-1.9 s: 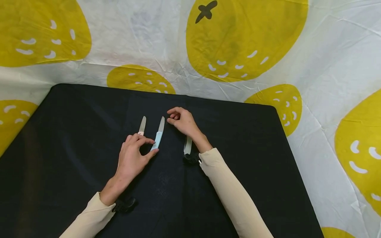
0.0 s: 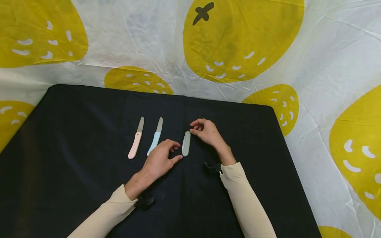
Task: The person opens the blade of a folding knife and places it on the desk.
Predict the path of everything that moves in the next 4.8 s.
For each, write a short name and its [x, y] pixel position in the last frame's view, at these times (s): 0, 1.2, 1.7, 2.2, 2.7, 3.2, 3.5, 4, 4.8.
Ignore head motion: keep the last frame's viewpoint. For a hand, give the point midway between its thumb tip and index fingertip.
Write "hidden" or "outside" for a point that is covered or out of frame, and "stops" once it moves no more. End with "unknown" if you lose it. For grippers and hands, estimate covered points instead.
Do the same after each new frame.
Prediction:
pale green folding knife: [186, 143] [186, 144] [185, 141] [181, 134] [175, 131] [171, 130] [169, 131] [167, 132] [166, 134]
left hand: [184, 153] [187, 153] [184, 148] [177, 139] [170, 129] [166, 125] stops
right hand: [194, 128] [193, 133] [195, 130] [196, 127] [191, 129] [185, 132] [181, 135] [176, 137] [171, 131]

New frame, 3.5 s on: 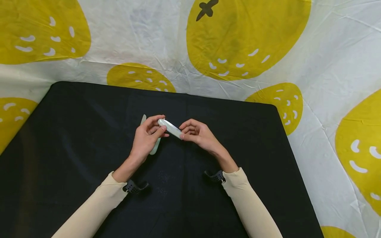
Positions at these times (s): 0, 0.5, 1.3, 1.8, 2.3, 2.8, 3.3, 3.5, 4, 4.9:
pale green folding knife: [171, 129] [169, 130] [168, 132] [169, 135] [169, 134] [169, 134] [172, 138] [172, 138] [173, 139] [173, 133]
left hand: [169, 122] [166, 121] [167, 121] [168, 123] [167, 124] [167, 124] [172, 133] [174, 134] [175, 135] [165, 132]
right hand: [184, 133] [179, 136] [173, 129] [174, 132] [178, 129] [178, 127] [180, 131] [181, 131] [182, 132] [190, 119]

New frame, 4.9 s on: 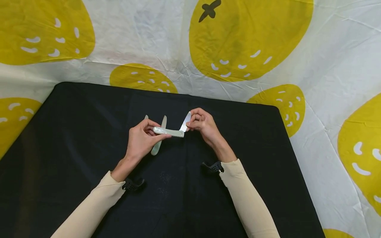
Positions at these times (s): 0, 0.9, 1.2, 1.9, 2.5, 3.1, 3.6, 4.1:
pale green folding knife: [175, 133] [174, 126] [174, 125] [174, 123] [177, 125] [182, 127] [183, 129] [183, 130]
left hand: [167, 132] [164, 130] [165, 131] [166, 132] [173, 138] [180, 143] [183, 147] [183, 148]
right hand: [191, 120] [193, 114] [193, 114] [193, 114] [192, 112] [192, 110] [191, 113] [190, 115]

